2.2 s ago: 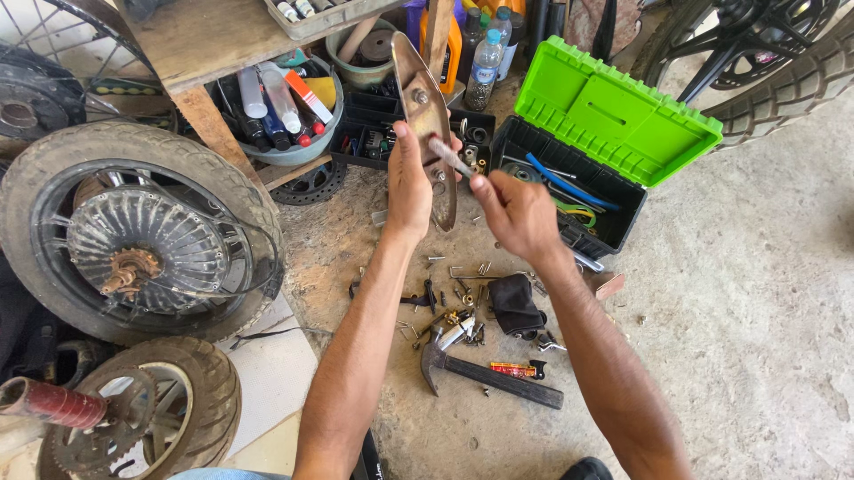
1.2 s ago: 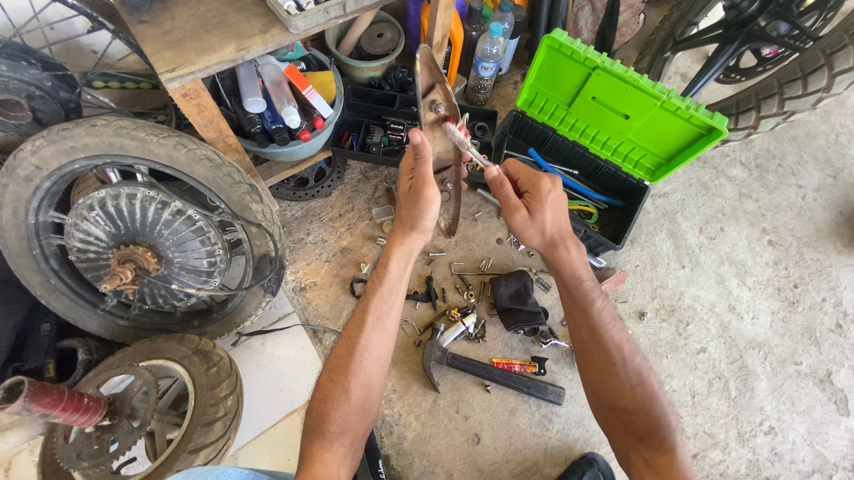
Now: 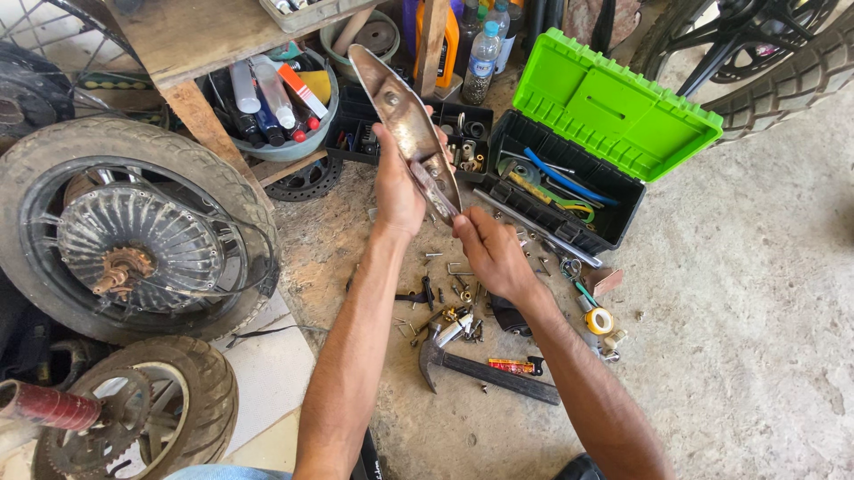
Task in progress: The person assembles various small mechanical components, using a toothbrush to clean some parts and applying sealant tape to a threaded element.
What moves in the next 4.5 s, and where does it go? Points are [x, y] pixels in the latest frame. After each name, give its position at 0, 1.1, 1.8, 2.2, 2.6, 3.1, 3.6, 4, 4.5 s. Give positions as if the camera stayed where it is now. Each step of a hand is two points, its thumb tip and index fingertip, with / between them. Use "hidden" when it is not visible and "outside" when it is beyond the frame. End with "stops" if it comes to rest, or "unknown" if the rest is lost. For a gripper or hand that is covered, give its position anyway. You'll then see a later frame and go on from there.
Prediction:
long chrome metal cover: [407, 131] [381, 118] [462, 174] [481, 199] [473, 199] [462, 202] [437, 212] [434, 215] [453, 214]
red and clear toothbrush: [451, 213] [462, 233] [530, 170] [585, 144] [541, 188] [558, 176] [472, 277] [478, 291] [478, 291]
black folded cloth: [508, 315] [508, 315] [508, 315] [508, 315] [508, 315] [508, 315] [508, 315] [508, 315] [515, 299]
left hand: [375, 129]/[428, 108] [345, 118]/[399, 94] [450, 139]/[456, 106] [478, 161]/[488, 136] [471, 156]/[478, 130] [456, 168]/[464, 150] [430, 189]/[434, 169] [428, 191]/[431, 169] [448, 191]/[450, 168]
right hand: [461, 218]/[462, 232] [479, 234]/[486, 237] [506, 197]/[508, 168] [559, 168]/[567, 141] [516, 206]/[517, 181] [551, 186]/[556, 179] [466, 264]/[471, 263] [491, 277]/[492, 258] [501, 301]/[515, 297]

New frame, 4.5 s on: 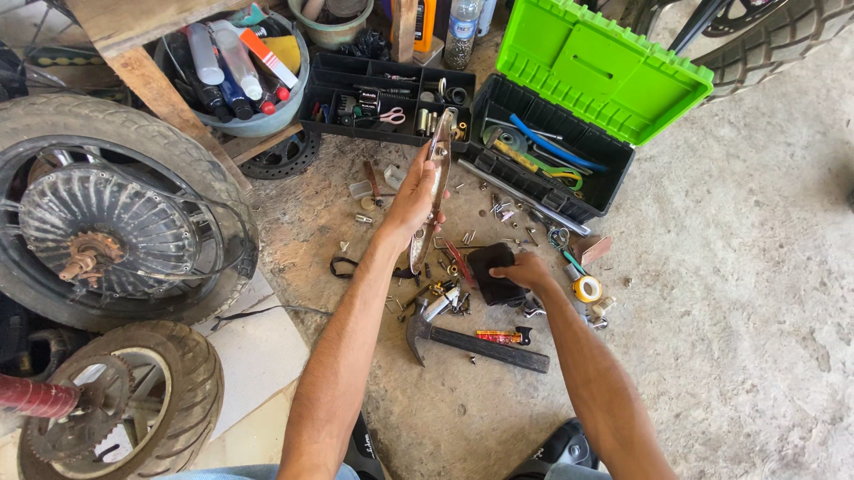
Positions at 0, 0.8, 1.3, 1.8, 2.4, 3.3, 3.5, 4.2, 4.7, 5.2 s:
long chrome metal cover: [436, 187] [452, 152] [455, 159] [441, 160] [438, 144] [472, 169] [468, 167] [471, 151] [491, 154] [490, 150]
black folded cloth: [496, 273] hidden [528, 248] [542, 169] [501, 169] [503, 66] [499, 71] hidden [547, 114] [540, 111]
left hand: [429, 162]/[431, 138] [494, 184]/[465, 137] [496, 186]/[482, 140] [421, 125]/[464, 138] [427, 115]/[420, 110] [459, 136]/[472, 104] [450, 133]/[466, 102] [437, 149]/[473, 112] [498, 172]/[493, 122] [487, 168]/[488, 124]
right hand: [493, 276]/[508, 270] [509, 189]/[515, 175] [516, 212]/[493, 141] [539, 153]/[530, 110] [492, 168]/[513, 120] [480, 97]/[502, 31] [470, 104]/[486, 39] [472, 206]/[477, 151] [520, 127]/[535, 86] [514, 119]/[536, 82]

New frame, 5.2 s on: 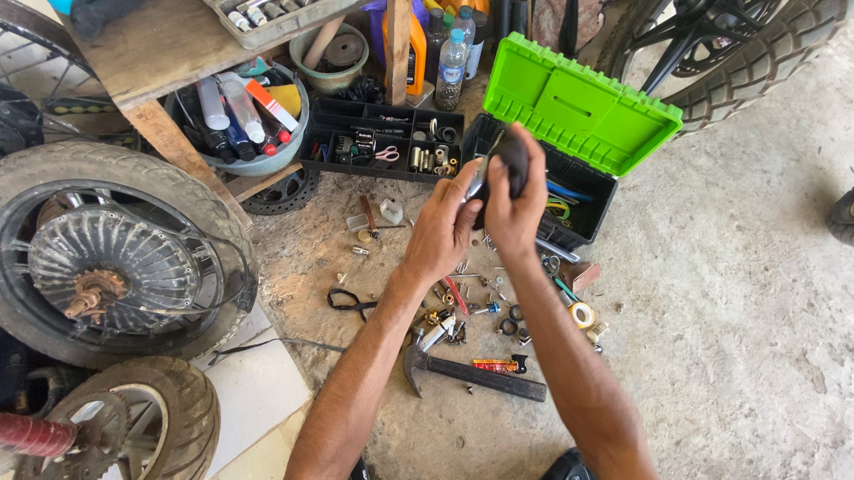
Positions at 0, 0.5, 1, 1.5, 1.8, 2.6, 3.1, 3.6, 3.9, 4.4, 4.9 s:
long chrome metal cover: [478, 187] [478, 185] [434, 200] [394, 170] [404, 167] [408, 172] [440, 213] [408, 174] [392, 168] [452, 225] [420, 194]
black folded cloth: [506, 165] [502, 174] [448, 164] [419, 243] [428, 227] [420, 215] [456, 154] [424, 217] [425, 249] [469, 157] [436, 194]
left hand: [476, 203]/[475, 163] [465, 196]/[474, 156] [422, 172]/[431, 138] [364, 148]/[366, 119] [375, 158]/[389, 134] [384, 153]/[395, 130] [425, 167]/[436, 148] [383, 157]/[393, 142] [360, 143]/[368, 129] [435, 177]/[444, 160] [400, 166]/[407, 150]
right hand: [498, 159]/[517, 127] [493, 168]/[515, 135] [438, 168]/[454, 128] [414, 260]/[418, 217] [425, 244]/[425, 201] [416, 239]/[413, 190] [447, 169]/[454, 116] [418, 237]/[420, 191] [418, 277]/[410, 231] [459, 171]/[467, 125] [427, 211]/[431, 168]

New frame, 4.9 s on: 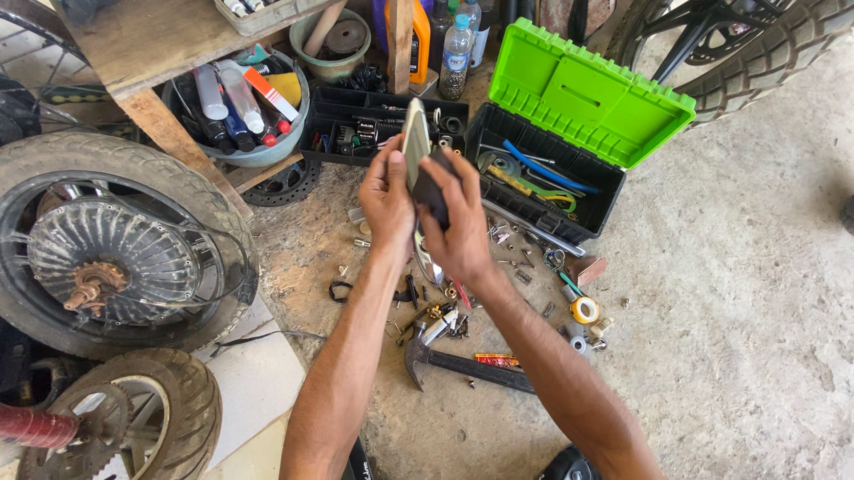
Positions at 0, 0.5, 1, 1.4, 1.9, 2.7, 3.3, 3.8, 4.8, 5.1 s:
long chrome metal cover: [419, 187] [374, 165] [442, 195] [465, 198] [489, 173] [456, 176] [457, 174] [453, 183] [453, 185] [445, 180]
black folded cloth: [434, 187] [435, 262] [494, 200] [511, 205] [537, 193] [486, 178] [504, 159] [472, 191] [506, 169] [501, 220]
left hand: [398, 158]/[405, 142] [334, 139]/[338, 120] [448, 162]/[453, 148] [469, 163]/[475, 143] [487, 219]/[468, 157] [445, 210]/[444, 155] [445, 208]/[437, 156] [443, 214]/[439, 164] [438, 218]/[432, 171] [432, 213]/[425, 167]
right hand: [425, 204]/[429, 160] [429, 279]/[415, 251] [500, 169]/[503, 137] [508, 165]/[508, 153] [549, 149]/[544, 139] [485, 196]/[480, 149] [495, 169]/[500, 128] [451, 219]/[449, 161] [494, 170]/[502, 136] [497, 211]/[502, 190]

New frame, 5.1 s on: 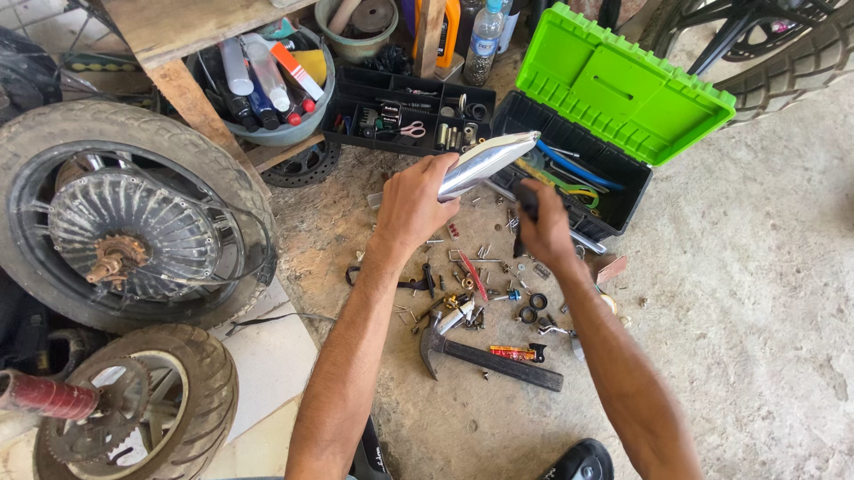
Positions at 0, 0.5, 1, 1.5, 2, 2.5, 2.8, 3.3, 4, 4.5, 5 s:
long chrome metal cover: [474, 167] [470, 175] [479, 188] [541, 212] [585, 180] [582, 160] [574, 163] [568, 172] [575, 162] [583, 160] [588, 171]
black folded cloth: [526, 211] [471, 300] [490, 300] stops
left hand: [458, 199]/[454, 152] [453, 204]/[449, 160] [462, 211]/[464, 174] [519, 239]/[539, 198] [549, 206]/[563, 170] [548, 180]/[563, 153] [542, 183]/[556, 160] [540, 196]/[546, 172] [549, 176]/[550, 161] [542, 263]/[545, 263] [536, 257]/[538, 257]
right hand: [522, 201]/[529, 180] [460, 319]/[461, 280] [532, 262]/[547, 230] [573, 243]/[574, 203] [596, 212]/[602, 183] [595, 190]/[605, 169] [586, 194]/[596, 176] [583, 198]/[591, 188] [594, 195]/[600, 176] [603, 202]/[608, 184] [589, 230]/[591, 208]

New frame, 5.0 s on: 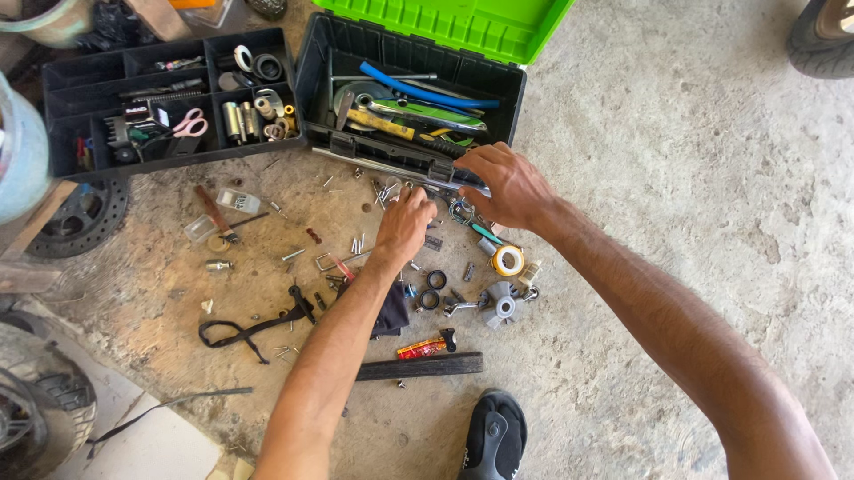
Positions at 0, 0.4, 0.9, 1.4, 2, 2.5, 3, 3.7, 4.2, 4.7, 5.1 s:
red and clear toothbrush: [342, 267] [342, 267] [342, 267] [342, 267] [351, 261] [340, 224] [340, 194] [332, 221] [313, 215] [320, 229] [347, 222]
small thin metal screw: hidden [434, 188] [421, 198] [314, 203] [249, 193] [258, 198] [220, 117] [201, 122] [186, 150] [169, 165] [99, 188]
left hand: [425, 215]/[427, 215] [428, 193]/[430, 185] [417, 227]/[411, 209] [298, 248]/[304, 210] [260, 217]/[251, 176] [254, 204]/[240, 196] [215, 149]/[194, 146] [181, 153]/[157, 121] [167, 173]/[187, 166] [150, 194]/[172, 184] [86, 235]/[88, 211]
right hand: [463, 193]/[459, 163] [454, 190]/[443, 182] [458, 181]/[442, 207] [338, 181]/[337, 224] [345, 251]/[358, 245] [337, 226]/[347, 223] [366, 156]/[324, 161] [345, 216]/[331, 226] [333, 209]/[324, 209] [356, 216]/[331, 214] [374, 205]/[338, 226]

